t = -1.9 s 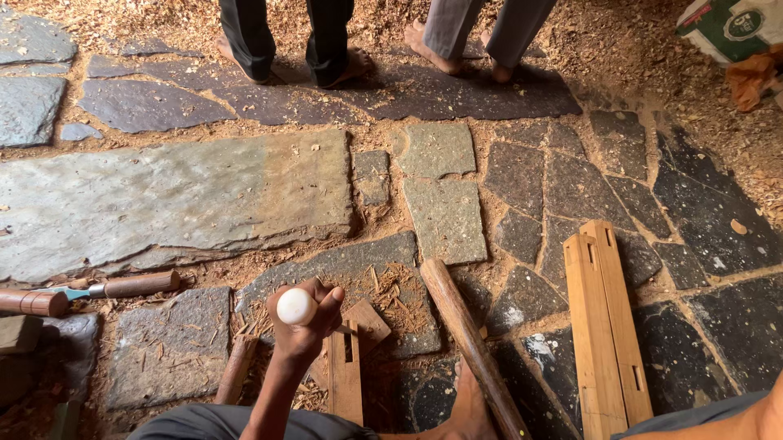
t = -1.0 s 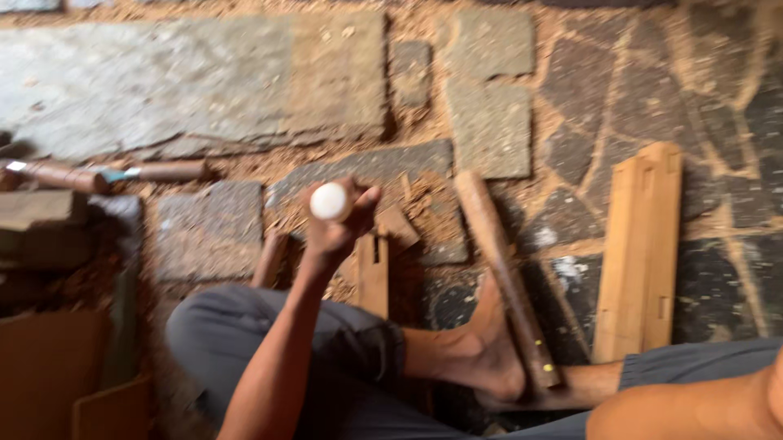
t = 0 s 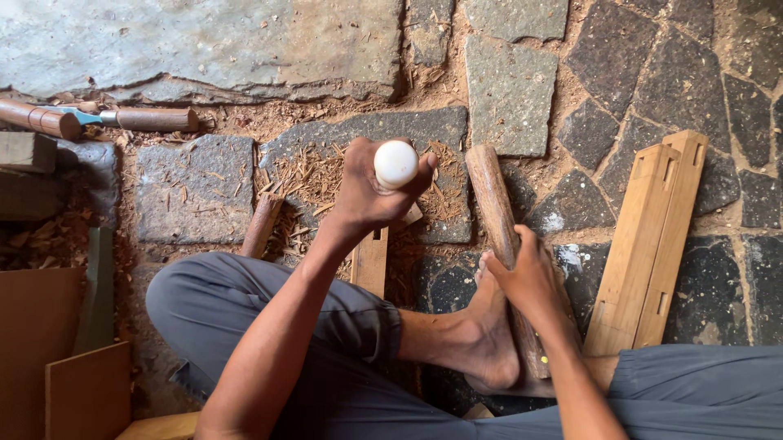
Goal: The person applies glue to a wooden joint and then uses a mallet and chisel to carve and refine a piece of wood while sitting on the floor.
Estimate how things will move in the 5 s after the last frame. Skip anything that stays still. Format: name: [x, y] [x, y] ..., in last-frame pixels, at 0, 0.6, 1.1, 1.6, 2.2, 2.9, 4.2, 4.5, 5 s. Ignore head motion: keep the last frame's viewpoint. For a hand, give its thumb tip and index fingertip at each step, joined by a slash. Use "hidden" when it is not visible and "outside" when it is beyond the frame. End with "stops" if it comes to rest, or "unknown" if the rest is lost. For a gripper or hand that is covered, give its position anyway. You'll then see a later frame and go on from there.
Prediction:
white-handled chisel: [394, 166] [394, 169] [397, 192] [417, 202] [408, 210] [409, 207] [354, 204] [349, 193] [378, 196]
wooden club mallet: [508, 257] [511, 257] [509, 257] [606, 199] [640, 168] [483, 253] [592, 241] [612, 249] [591, 253]
left hand: [436, 158]/[402, 184] [437, 162]/[402, 187] [433, 195]/[421, 203] [440, 206]/[435, 204] [422, 225]/[427, 205] [429, 226]/[425, 200] [405, 195]/[390, 208] [397, 176]/[377, 197] [414, 186]/[390, 209]
right hand: [495, 260]/[527, 232] [490, 255]/[522, 220] [494, 256]/[524, 216] [553, 279]/[640, 200] [554, 324]/[648, 273] [491, 322]/[507, 282] [551, 338]/[651, 283] [554, 334]/[661, 264] [541, 334]/[641, 266]

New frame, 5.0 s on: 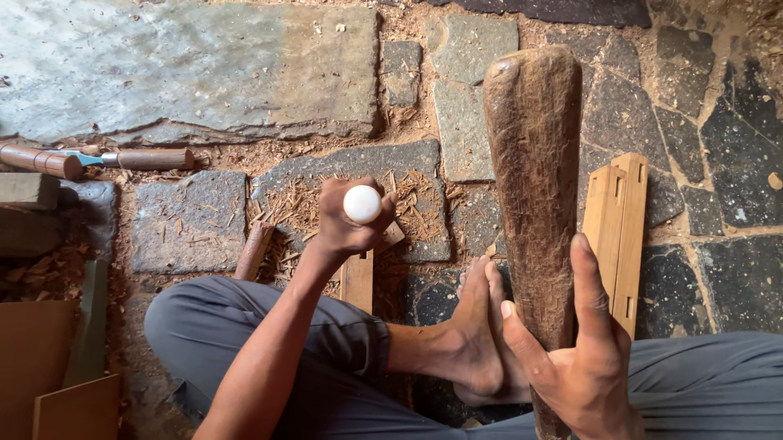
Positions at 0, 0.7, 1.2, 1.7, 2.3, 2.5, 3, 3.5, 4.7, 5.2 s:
white-handled chisel: [362, 205] [361, 192] [366, 192] [384, 203] [380, 208] [390, 201] [380, 212] [383, 205] [286, 215] [286, 215]
wooden club mallet: [540, 232] [533, 234] [532, 234] [444, 235] [436, 240] [466, 247] [443, 250] [441, 239] [482, 306] [477, 313]
wide chisel with worn wooden handle: [253, 253] [253, 253] [253, 253] [253, 253] [253, 253] [253, 253] [253, 253] [253, 253] [265, 185] [248, 230]
left hand: [394, 195]/[374, 216] [396, 185]/[377, 207] [396, 189]/[378, 210] [420, 200]/[418, 195] [411, 207]/[409, 201] [410, 212]/[405, 212] [406, 217]/[407, 200] [406, 206]/[401, 173] [305, 217]/[274, 190] [258, 225]/[254, 226]
right hand: [509, 312]/[579, 240] [506, 315]/[575, 239] [508, 313]/[577, 239] [459, 302]/[478, 229] [449, 301]/[452, 231] [459, 308]/[486, 247] [461, 314]/[477, 260] [454, 298]/[469, 230] [461, 301]/[478, 249] [456, 307]/[476, 252]

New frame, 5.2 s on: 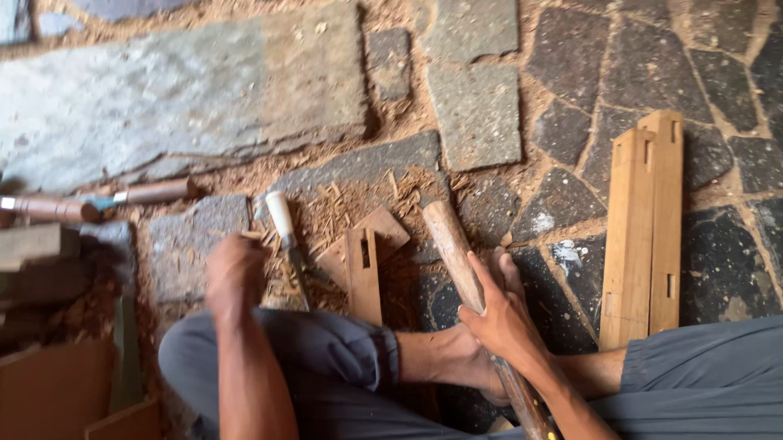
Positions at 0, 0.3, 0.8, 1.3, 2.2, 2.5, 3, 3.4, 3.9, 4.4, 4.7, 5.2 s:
wooden club mallet: [485, 312] [489, 318] [487, 317] [491, 319] [485, 311] [482, 300] [477, 293] [478, 292] [478, 291] [478, 288] [477, 289] [497, 237]
wide chisel with worn wooden handle: [239, 263] [125, 253] [287, 222] [260, 225] [332, 181] [365, 146] [360, 134] [356, 135] [354, 134] [356, 133] [365, 150] [372, 172]
left hand: [254, 251]/[251, 253] [223, 267]/[229, 265] [295, 214]/[288, 219] [229, 208]/[246, 211] [357, 158]/[351, 158] [375, 143]/[361, 120] [373, 133]/[364, 130] [368, 135]/[357, 135] [368, 134]/[357, 132] [372, 134]/[364, 128] [376, 152]/[371, 141] [382, 175]/[368, 162]
right hand: [462, 307]/[475, 247] [463, 306]/[476, 249] [461, 305]/[473, 246] [464, 303]/[476, 244] [458, 300]/[470, 243] [455, 293]/[466, 234] [451, 291]/[459, 231] [451, 289]/[460, 230] [451, 288]/[460, 228] [453, 286]/[460, 227] [450, 286]/[459, 227] [477, 262]/[505, 187]

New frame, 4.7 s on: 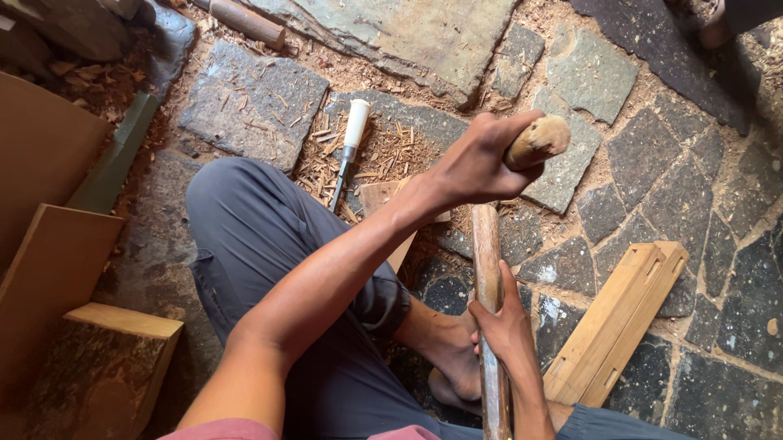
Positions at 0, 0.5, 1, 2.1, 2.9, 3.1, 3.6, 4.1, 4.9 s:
wooden club mallet: [491, 318] [568, 295] [699, 323] [752, 299] [743, 327] [766, 334] [761, 323] [590, 288] [577, 288]
wide chisel with worn wooden handle: [526, 149] [516, 171] [507, 172] [486, 184] [515, 171] [517, 169] [517, 167] [521, 176] [515, 185]
left hand: [538, 159]/[546, 148] [529, 181]/[533, 163] [517, 185]/[521, 163] [513, 200]/[520, 179] [533, 181]/[532, 176] [532, 181]/[530, 174] [530, 179]/[528, 171] [534, 189]/[528, 177] [535, 203]/[528, 189]
right hand: [472, 301]/[507, 259] [538, 303]/[602, 261] [645, 332]/[765, 303] [602, 358]/[755, 334] [620, 374]/outside [622, 367]/[718, 368] [629, 366]/outside [540, 337]/[651, 293] [526, 334]/[627, 296]

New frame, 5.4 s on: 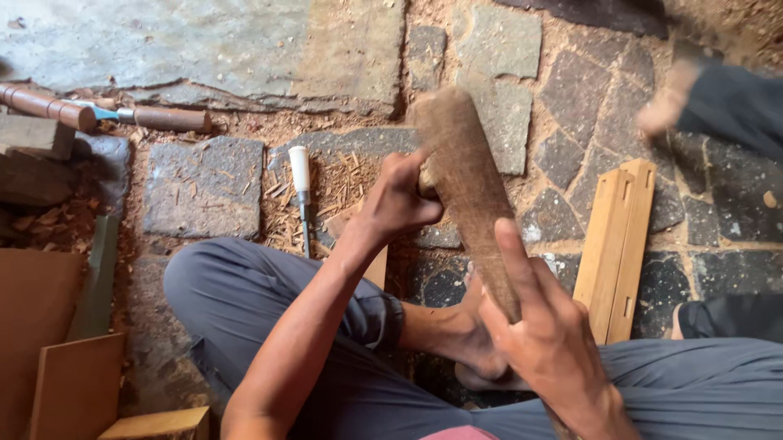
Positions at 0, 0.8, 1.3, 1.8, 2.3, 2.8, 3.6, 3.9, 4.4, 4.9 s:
wooden club mallet: [489, 238] [503, 234] [500, 236] [543, 244] [639, 292] [601, 285] [518, 243] [580, 210] [505, 245] [556, 225]
wide chisel with worn wooden handle: [428, 181] [424, 206] [416, 207] [416, 215] [365, 203] [401, 196] [427, 185] [432, 183] [431, 193] [437, 188]
left hand: [448, 189]/[448, 172] [443, 211]/[443, 196] [435, 231]/[435, 207] [454, 230]/[439, 224] [404, 199]/[393, 204] [444, 197]/[428, 208] [444, 198]/[435, 196] [449, 195]/[444, 193] [447, 205]/[445, 196] [454, 204]/[451, 195]
right hand: [496, 294]/[532, 227] [512, 320]/[529, 258] [501, 315]/[505, 255] [527, 316]/[586, 249] [597, 329]/[688, 270] [565, 326]/[644, 262] [512, 311]/[561, 241] [536, 287]/[590, 221] [496, 303]/[531, 224] [517, 296]/[592, 219]

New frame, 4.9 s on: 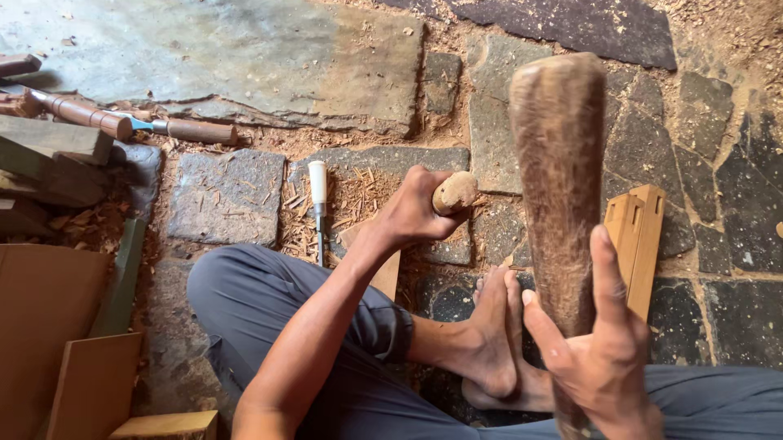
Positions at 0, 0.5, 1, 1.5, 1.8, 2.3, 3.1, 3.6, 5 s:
wooden club mallet: [563, 232] [512, 255] [594, 234] [493, 253] [492, 258] [497, 244] [488, 262] [471, 241] [519, 344]
wide chisel with worn wooden handle: [449, 197] [441, 204] [449, 203] [437, 216] [423, 212] [417, 199] [409, 222] hidden [341, 160]
left hand: [465, 212]/[462, 203] [463, 215]/[467, 202] [461, 220]/[459, 213] [455, 231]/[467, 204] [459, 219]/[444, 221] [454, 203]/[444, 198] [452, 227]/[436, 218] [430, 245]/[430, 224] [346, 130]/[340, 139]
right hand: [524, 300]/[598, 226] [515, 322]/[540, 243] [534, 306]/[576, 251] [521, 323]/[537, 261] [510, 316]/[545, 255] [518, 321]/[548, 253] [509, 308]/[532, 248] [508, 308]/[509, 249] [496, 330]/[524, 287]

